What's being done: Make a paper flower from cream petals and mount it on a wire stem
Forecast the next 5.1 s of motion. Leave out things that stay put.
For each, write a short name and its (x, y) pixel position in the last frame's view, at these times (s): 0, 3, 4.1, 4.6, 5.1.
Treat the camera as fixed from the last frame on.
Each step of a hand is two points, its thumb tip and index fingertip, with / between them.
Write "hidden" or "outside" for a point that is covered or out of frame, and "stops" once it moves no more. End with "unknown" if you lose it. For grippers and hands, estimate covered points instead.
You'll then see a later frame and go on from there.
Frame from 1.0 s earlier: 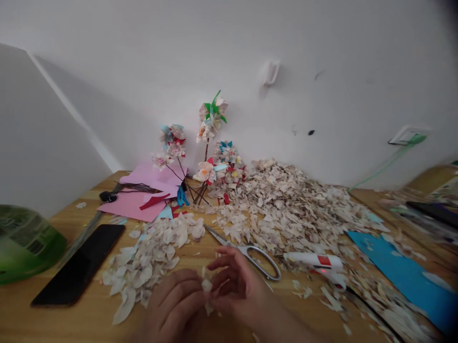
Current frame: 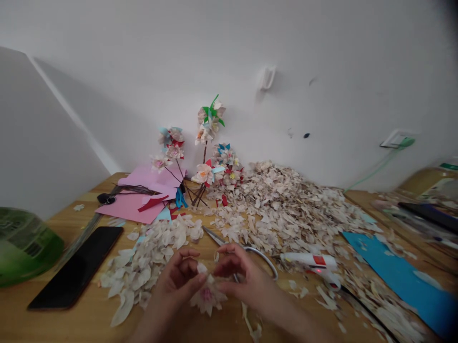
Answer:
white hot glue gun: (312, 262) (291, 289) (294, 290) (290, 288) (294, 259)
cream petal: (205, 273) (225, 270) (226, 268) (227, 268) (220, 262)
left hand: (204, 271)/(197, 255) (224, 269)/(210, 269) (227, 270)/(210, 268) (228, 269)/(210, 267) (222, 265)/(206, 260)
right hand: (220, 292)/(219, 256) (274, 293)/(271, 283) (276, 294)/(276, 292) (275, 291)/(276, 299) (278, 268)/(274, 263)

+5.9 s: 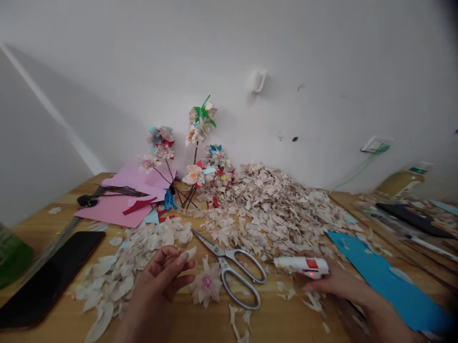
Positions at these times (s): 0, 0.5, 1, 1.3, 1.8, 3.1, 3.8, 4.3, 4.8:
cream paper flower with pink center: (207, 283) (207, 283) (207, 283) (194, 298) (217, 266) (235, 262) (239, 268) (235, 275) (226, 305)
cream petal: (190, 253) (186, 250) (180, 254) (179, 248) (170, 243) (184, 254) (201, 271) (199, 271) (171, 243)
left hand: (191, 258)/(178, 255) (185, 253)/(173, 250) (178, 257)/(176, 241) (177, 255)/(174, 241) (170, 249)/(166, 237) (180, 256)/(178, 243) (199, 267)/(191, 259) (198, 267)/(190, 257) (169, 249)/(167, 235)
right hand: (305, 283)/(293, 261) (278, 258)/(270, 237) (224, 280)/(203, 250) (209, 292)/(188, 252) (219, 272)/(220, 225) (228, 267)/(237, 252) (239, 265)/(227, 259) (227, 271)/(221, 268) (219, 298)/(222, 297)

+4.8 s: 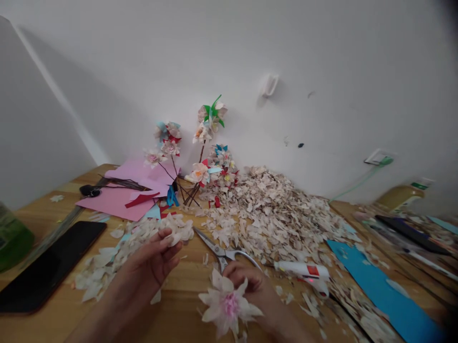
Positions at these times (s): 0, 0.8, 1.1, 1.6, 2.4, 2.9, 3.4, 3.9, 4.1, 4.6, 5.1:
cream paper flower with pink center: (230, 304) outside outside outside outside (228, 333) (225, 322) (218, 308) (217, 305) (216, 298) (216, 295)
cream petal: (176, 238) (204, 331) (202, 337) outside (213, 329) (214, 310) (211, 302) hidden hidden hidden hidden
left hand: (173, 244)/(172, 230) outside/(224, 336) outside outside (216, 289)/(216, 276) (213, 290)/(212, 268) (202, 264)/(199, 256) (199, 259)/(194, 249) (200, 259)/(194, 248) (198, 249)/(195, 248) (198, 249)/(203, 250)
right hand: (223, 297)/(225, 296) outside outside outside (227, 340)/outside (223, 321)/(229, 329) (219, 311)/(224, 320) (219, 297)/(217, 309) (220, 294)/(217, 308) (219, 289)/(214, 312) (219, 285)/(217, 308)

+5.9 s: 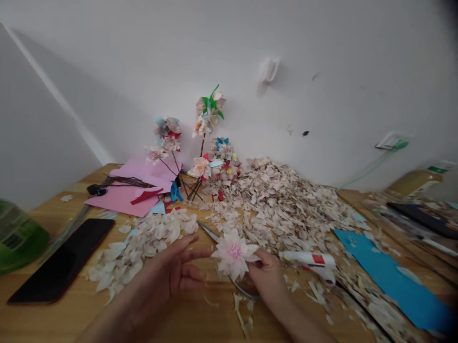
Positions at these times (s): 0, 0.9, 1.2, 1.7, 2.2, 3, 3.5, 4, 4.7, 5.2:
cream paper flower with pink center: (235, 252) (223, 263) (210, 274) (202, 275) (213, 262) (224, 295) stops
white hot glue gun: (309, 259) (309, 259) (309, 259) (309, 259) (309, 259) (309, 259) (309, 260) (324, 248) (269, 275) (270, 274)
cream petal: hidden hidden hidden (191, 233) (195, 243) (191, 248) (199, 249) (202, 255) (209, 265) (210, 266)
left hand: (191, 240)/(202, 235) (160, 287)/(175, 268) (155, 259)/(152, 237) (187, 235)/(179, 224) (193, 236)/(189, 225) (186, 244)/(181, 234) (197, 248)/(187, 237) (203, 255)/(197, 237) (211, 263)/(203, 246) (213, 264)/(204, 247)
right hand: (244, 259)/(234, 258) (231, 276)/(217, 267) (223, 279)/(212, 283) (225, 282)/(211, 281) (232, 277)/(243, 265) (312, 304)/(316, 312) (305, 267)/(303, 246) (309, 252)/(305, 250) (254, 282)/(257, 289) (255, 280)/(259, 291)

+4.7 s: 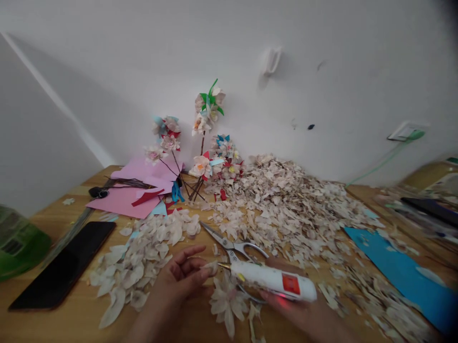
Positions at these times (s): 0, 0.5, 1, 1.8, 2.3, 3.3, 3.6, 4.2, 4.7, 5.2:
cream paper flower with pink center: (229, 300) (229, 300) (229, 300) (229, 300) (229, 300) (229, 300) (229, 300) (250, 259) (243, 294) (238, 328)
white hot glue gun: (276, 281) (276, 281) (277, 280) (276, 279) (297, 261) (317, 266) stops
cream petal: (210, 270) (212, 271) (211, 271) (212, 272) (210, 270) (206, 266) (206, 263) (186, 245) (203, 267) (210, 303)
left hand: (212, 268)/(204, 249) (215, 269)/(206, 250) (215, 270)/(205, 251) (217, 270)/(205, 253) (213, 268)/(202, 252) (210, 264)/(198, 249) (209, 264)/(198, 247) (189, 248)/(178, 234) (204, 264)/(197, 247) (212, 296)/(207, 272)
right hand: (260, 288)/(263, 294) (260, 285)/(265, 297) (262, 288)/(262, 271) (264, 286)/(263, 278) (279, 268)/(276, 262) (345, 271)/(330, 236) (268, 291)/(250, 283) (250, 260)/(251, 263) (234, 285)/(239, 288) (230, 313)/(233, 317)

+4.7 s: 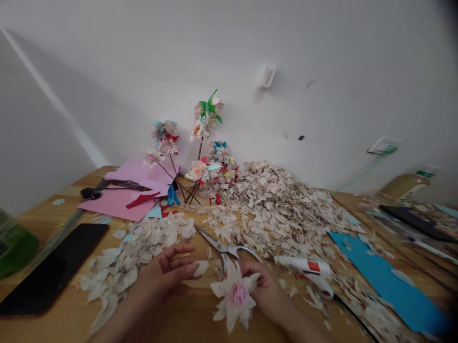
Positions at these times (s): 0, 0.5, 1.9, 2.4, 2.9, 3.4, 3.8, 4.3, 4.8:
cream paper flower with pink center: (238, 294) (232, 327) (229, 328) (231, 319) (230, 311) (231, 309) (230, 310) (230, 302) (228, 298)
cream petal: (200, 269) (206, 304) (217, 300) (218, 294) (221, 285) (222, 283) (220, 284) hidden hidden
left hand: (202, 265)/(194, 249) (208, 296)/(204, 274) (209, 286)/(213, 272) (211, 304)/(210, 272) (213, 299)/(207, 268) (209, 284)/(210, 268) (210, 279)/(216, 266) (212, 282)/(218, 267) (207, 268)/(213, 263)
right hand: (229, 286)/(234, 290) (226, 313)/(228, 318) (220, 313)/(232, 323) (221, 308)/(230, 316) (222, 299)/(234, 307) (224, 297)/(237, 304) (223, 297)/(239, 309) (226, 291)/(240, 302) (228, 290)/(240, 298)

